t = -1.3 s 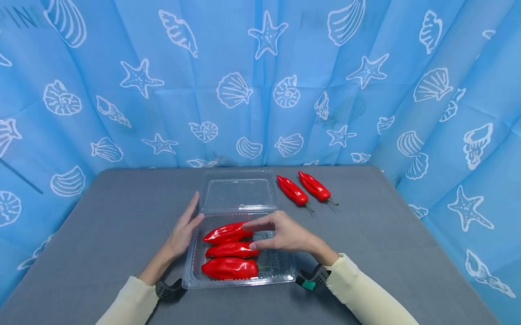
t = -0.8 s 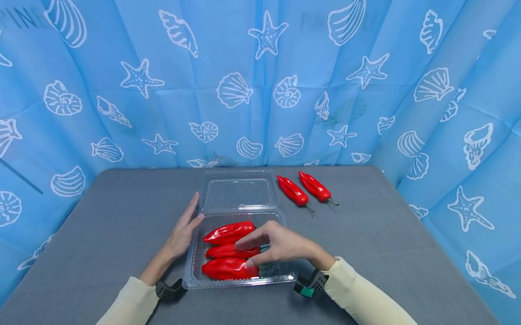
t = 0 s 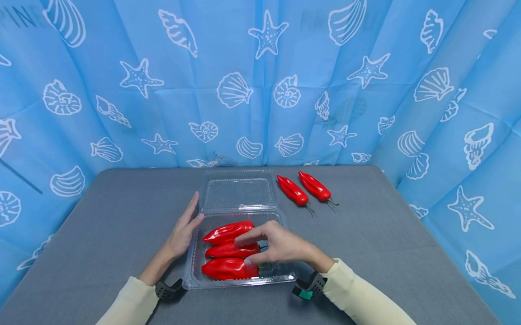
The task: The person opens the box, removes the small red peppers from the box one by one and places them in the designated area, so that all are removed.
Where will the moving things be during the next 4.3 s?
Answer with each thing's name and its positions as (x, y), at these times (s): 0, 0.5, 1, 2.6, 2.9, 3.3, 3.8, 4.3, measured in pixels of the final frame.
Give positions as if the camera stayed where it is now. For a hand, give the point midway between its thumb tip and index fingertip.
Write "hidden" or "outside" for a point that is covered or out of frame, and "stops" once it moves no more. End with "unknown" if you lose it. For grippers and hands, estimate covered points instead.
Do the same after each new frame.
slender red pepper: (233, 250) (233, 249) (233, 250) (269, 186) (297, 172) (326, 171) (337, 182) (337, 182)
right hand: (245, 251) (248, 249) (248, 249) (287, 192) (312, 179) (340, 176) (350, 186) (349, 186)

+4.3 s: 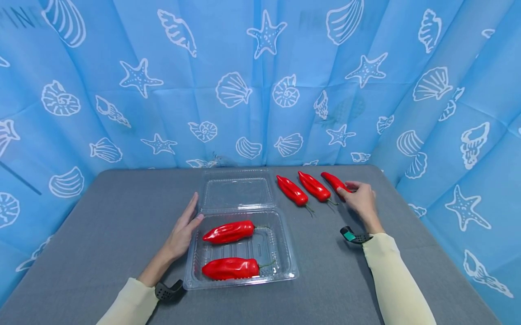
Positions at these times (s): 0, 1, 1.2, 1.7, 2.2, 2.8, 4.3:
plump red pepper: (231, 268) (231, 268) (231, 268) (231, 268) (231, 268) (231, 268) (266, 210)
right hand: (349, 186) (308, 182) (299, 187) (274, 205) (249, 237) (239, 266) (272, 211)

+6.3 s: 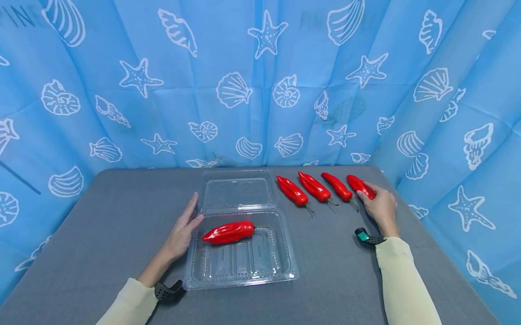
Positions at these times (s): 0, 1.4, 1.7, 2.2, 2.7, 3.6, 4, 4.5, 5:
pointed red pepper: (230, 232) (230, 232) (230, 232) (230, 232) (230, 232) (228, 235) (228, 234) (241, 218) (277, 197)
right hand: (368, 187) (333, 174) (298, 184) (257, 216) (238, 233) (237, 238) (238, 238) (251, 222) (285, 202)

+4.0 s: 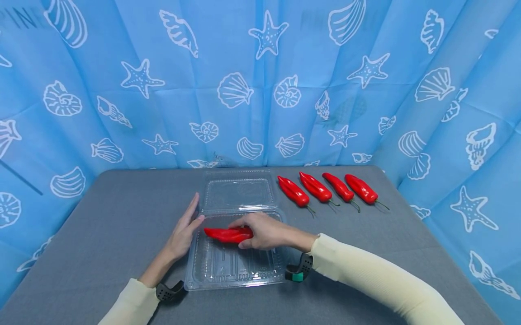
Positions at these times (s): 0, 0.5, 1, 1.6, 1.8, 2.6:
pointed red pepper: (229, 235) (242, 218) (278, 197) (333, 181) (350, 178) (377, 181)
right hand: (239, 238) (252, 222) (287, 202) (340, 184) (356, 181) (387, 186)

